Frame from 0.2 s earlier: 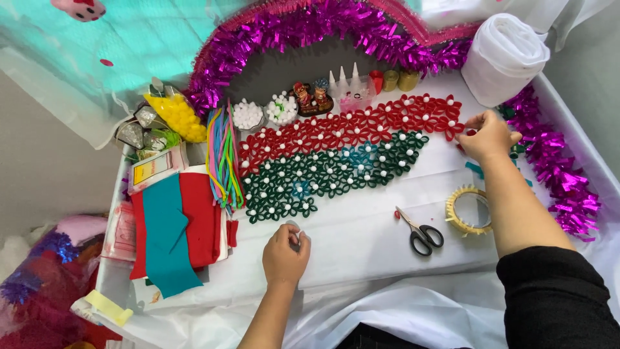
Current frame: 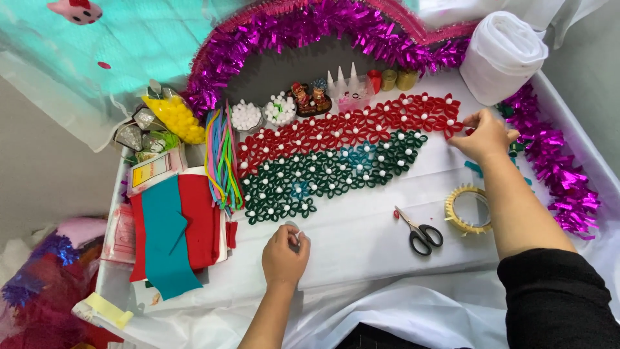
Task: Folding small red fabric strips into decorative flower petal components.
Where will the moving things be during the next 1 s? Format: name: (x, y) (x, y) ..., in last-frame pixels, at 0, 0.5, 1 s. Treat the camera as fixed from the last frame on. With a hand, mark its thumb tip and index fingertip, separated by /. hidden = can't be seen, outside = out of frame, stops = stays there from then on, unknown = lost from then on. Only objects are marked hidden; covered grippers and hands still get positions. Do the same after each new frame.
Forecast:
right hand: (451, 138)/(466, 123) (464, 129)/(486, 115) (400, 238)/(420, 221)

